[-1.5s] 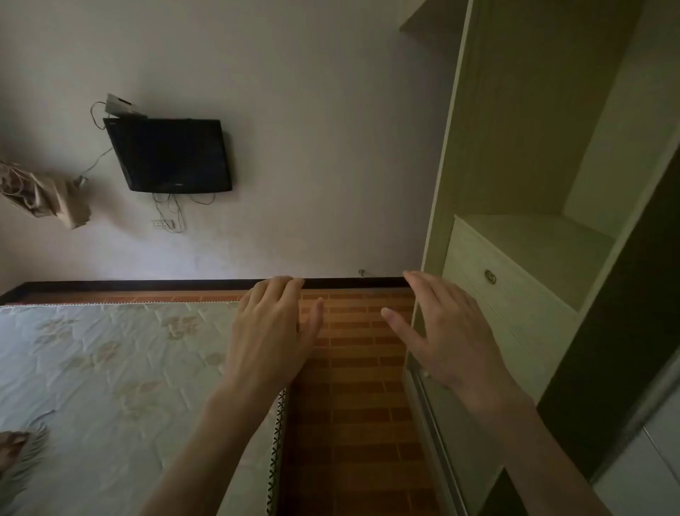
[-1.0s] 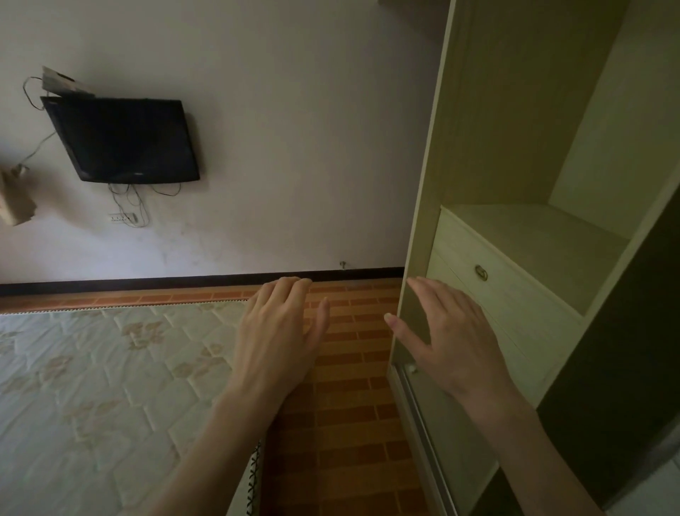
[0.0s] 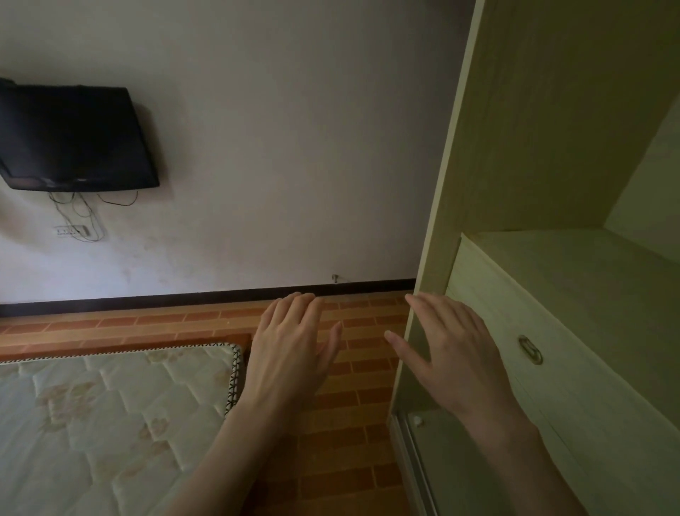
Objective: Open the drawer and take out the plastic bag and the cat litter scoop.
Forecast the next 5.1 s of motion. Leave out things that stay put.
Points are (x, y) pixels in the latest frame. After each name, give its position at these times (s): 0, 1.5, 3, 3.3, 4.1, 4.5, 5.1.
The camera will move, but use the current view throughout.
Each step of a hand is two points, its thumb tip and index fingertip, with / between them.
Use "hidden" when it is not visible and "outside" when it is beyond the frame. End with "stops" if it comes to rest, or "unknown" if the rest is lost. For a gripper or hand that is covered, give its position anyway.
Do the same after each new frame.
pale wooden drawer with metal handle: hidden (494, 408) (494, 408) (502, 407) (497, 413) (487, 414) (459, 410)
left hand: (339, 325)/(321, 304) (448, 289)/(453, 279) (474, 362)/(489, 355) (473, 367)/(490, 356) (465, 367)/(483, 355) (448, 366)/(461, 358) (411, 364)/(435, 355)
right hand: (390, 332)/(408, 296) (470, 305)/(499, 306) (498, 397)/(498, 400) (499, 395)/(495, 393) (475, 400)/(466, 393) (454, 403)/(444, 395) (414, 408)/(402, 399)

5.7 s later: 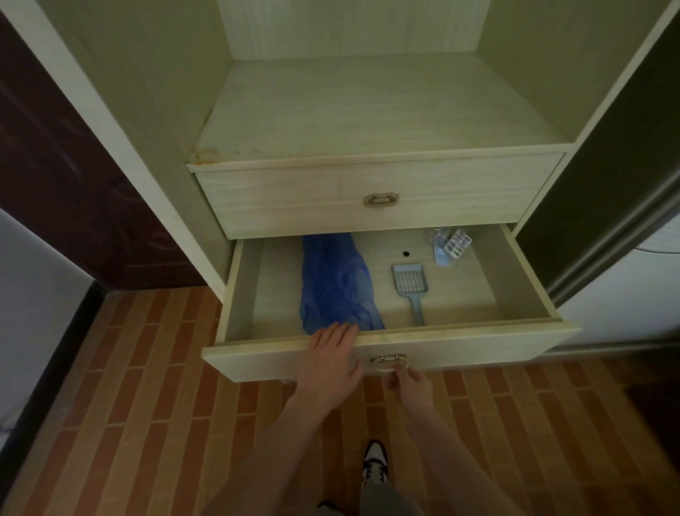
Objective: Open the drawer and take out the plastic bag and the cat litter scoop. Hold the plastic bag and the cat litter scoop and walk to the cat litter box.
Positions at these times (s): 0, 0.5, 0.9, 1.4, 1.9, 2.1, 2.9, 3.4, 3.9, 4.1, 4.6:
blue plastic bag: (337, 283) (337, 283) (337, 283) (337, 283) (328, 302) (328, 303) (324, 298) (304, 270) (257, 317) (211, 328) (91, 408)
gray-blue slotted litter scoop: (411, 287) (411, 287) (411, 287) (411, 287) (415, 291) (416, 293) (416, 291) (400, 277) (315, 255) (232, 262) outside
left hand: (362, 353)/(354, 318) (367, 369)/(357, 328) (372, 364)/(355, 327) (359, 322)/(350, 337) (365, 334)/(360, 337) (374, 341)/(371, 349) (381, 320)/(371, 326) (322, 275)/(326, 285) (170, 269)/(180, 284) (30, 314)/(50, 335) outside
right hand: (399, 366)/(388, 375) (403, 383)/(394, 400) (438, 338)/(432, 341) (422, 312)/(431, 303) (422, 332)/(424, 324) (419, 333)/(423, 326) (410, 314)/(419, 313) (405, 285)/(415, 303) (331, 268)/(337, 283) (255, 279)/(265, 298) (22, 377)/(46, 381)

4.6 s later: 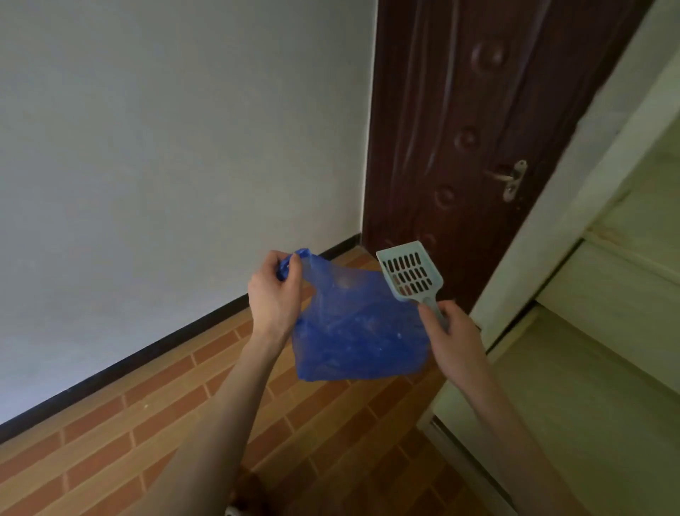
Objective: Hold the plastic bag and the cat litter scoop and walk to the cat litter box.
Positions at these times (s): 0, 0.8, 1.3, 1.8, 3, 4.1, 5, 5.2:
blue plastic bag: (355, 325) (217, 303) (130, 303) outside outside hidden hidden hidden
gray-blue slotted litter scoop: (414, 281) (275, 237) (156, 232) outside outside outside hidden hidden
left hand: (293, 257)/(295, 274) (180, 258)/(192, 278) (71, 275)/(85, 292) outside outside unknown
right hand: (423, 305)/(421, 315) (282, 246)/(282, 253) (169, 239)/(178, 252) (21, 262)/(39, 271) outside outside unknown

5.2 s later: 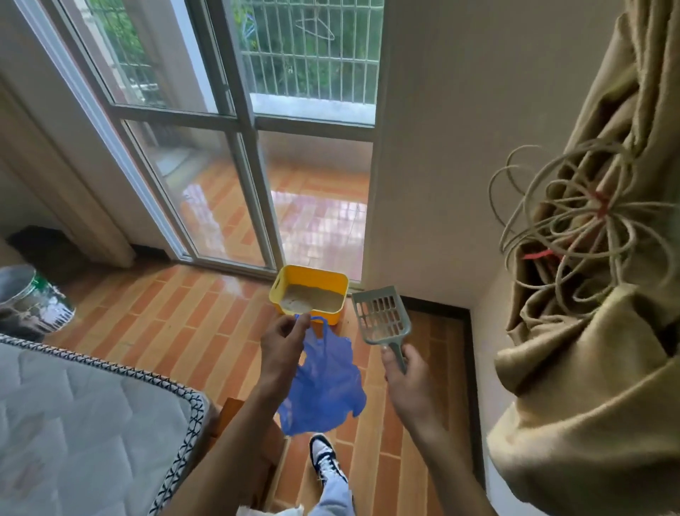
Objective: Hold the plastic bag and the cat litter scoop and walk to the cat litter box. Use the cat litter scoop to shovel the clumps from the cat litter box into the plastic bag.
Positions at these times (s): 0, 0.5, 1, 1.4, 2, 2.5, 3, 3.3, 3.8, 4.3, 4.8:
blue plastic bag: (324, 382) (282, 293) (268, 266) (274, 251) (284, 273) (285, 285) (285, 304) (293, 312) (293, 320) (296, 318) (299, 318)
gray-blue slotted litter scoop: (384, 322) (335, 252) (294, 226) (273, 223) (287, 247) (320, 250) (325, 273) (323, 281) (311, 287) (304, 290) (295, 300)
left hand: (308, 315)/(306, 338) (275, 256)/(275, 273) (262, 243)/(265, 258) (268, 243)/(273, 245) (263, 276)/(269, 277) (242, 299)/(246, 303) (248, 331)/(252, 330) (255, 324)/(258, 322) (261, 314)/(266, 317) (269, 298)/(274, 301) (271, 300)/(277, 299)
right hand: (384, 347)/(379, 346) (336, 265)/(334, 269) (295, 240)/(296, 241) (279, 235)/(278, 235) (292, 255)/(294, 258) (320, 259)/(323, 263) (326, 282)/(327, 286) (325, 289)/(326, 292) (316, 296)/(319, 297) (308, 292)/(313, 295) (300, 301)/(305, 301)

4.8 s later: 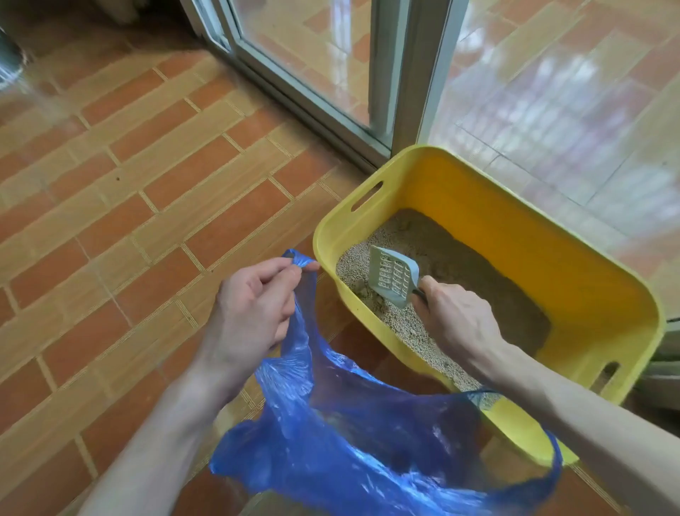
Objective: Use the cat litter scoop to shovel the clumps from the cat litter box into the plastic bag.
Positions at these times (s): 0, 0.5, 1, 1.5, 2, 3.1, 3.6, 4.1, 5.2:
blue plastic bag: (367, 436) (346, 408) (352, 401) (357, 408) (349, 407) (302, 434) (297, 423) (307, 417) (276, 401)
gray-blue slotted litter scoop: (396, 279) (377, 282) (377, 278) (398, 277) (405, 281) (309, 385) (303, 378) (327, 359) (347, 329)
small gray litter clumps: hidden (353, 288) (366, 279) (384, 281) (392, 286) (292, 408) hidden hidden hidden
left hand: (291, 267)/(318, 272) (297, 265)/(315, 266) (286, 260)/(308, 257) (301, 269)/(308, 257) (295, 280)/(302, 261) (277, 286)/(285, 311) (253, 294)/(260, 304) (268, 302)/(261, 327) (222, 284)/(236, 305)
right hand: (413, 291)/(429, 299) (392, 290)/(407, 301) (393, 291)/(403, 311) (414, 293)/(421, 316) (423, 301)/(423, 322) (329, 386)/(356, 399) (365, 444)/(350, 418) (345, 369)/(364, 373) (372, 356)/(393, 360)

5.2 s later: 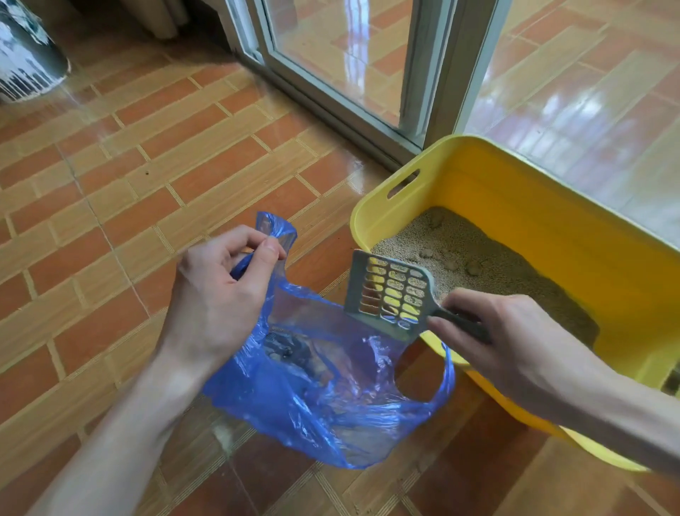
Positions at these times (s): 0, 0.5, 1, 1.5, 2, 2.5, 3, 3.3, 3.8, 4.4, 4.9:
blue plastic bag: (319, 372) (324, 376) (331, 372) (332, 374) (336, 371) (339, 369) (342, 370) (339, 371) (337, 373) (340, 372) (335, 377)
gray-blue slotted litter scoop: (397, 298) (491, 289) (455, 300) (437, 290) (463, 287) (472, 238) (457, 247) (453, 246) (441, 257) (452, 262) (420, 287)
small gray litter clumps: hidden hidden hidden hidden (428, 254) (428, 254) (428, 254) (428, 254) (413, 255) (438, 265) (392, 294)
left hand: (268, 242)/(280, 265) (294, 244)/(300, 273) (296, 238)/(300, 273) (301, 242)/(303, 271) (304, 240)/(308, 269) (308, 240)/(310, 271) (314, 242)/(315, 268) (310, 244)/(313, 272) (315, 249)/(316, 277) (318, 246)/(320, 274) (306, 243)/(315, 263)
right hand: (428, 325)/(448, 334) (516, 311)/(531, 321) (472, 312)/(487, 325) (451, 304)/(452, 326) (483, 301)/(475, 321) (487, 253)/(488, 271) (474, 264)/(474, 270) (472, 264)/(477, 271) (452, 275)/(447, 293) (470, 280)/(460, 296) (455, 305)/(453, 331)

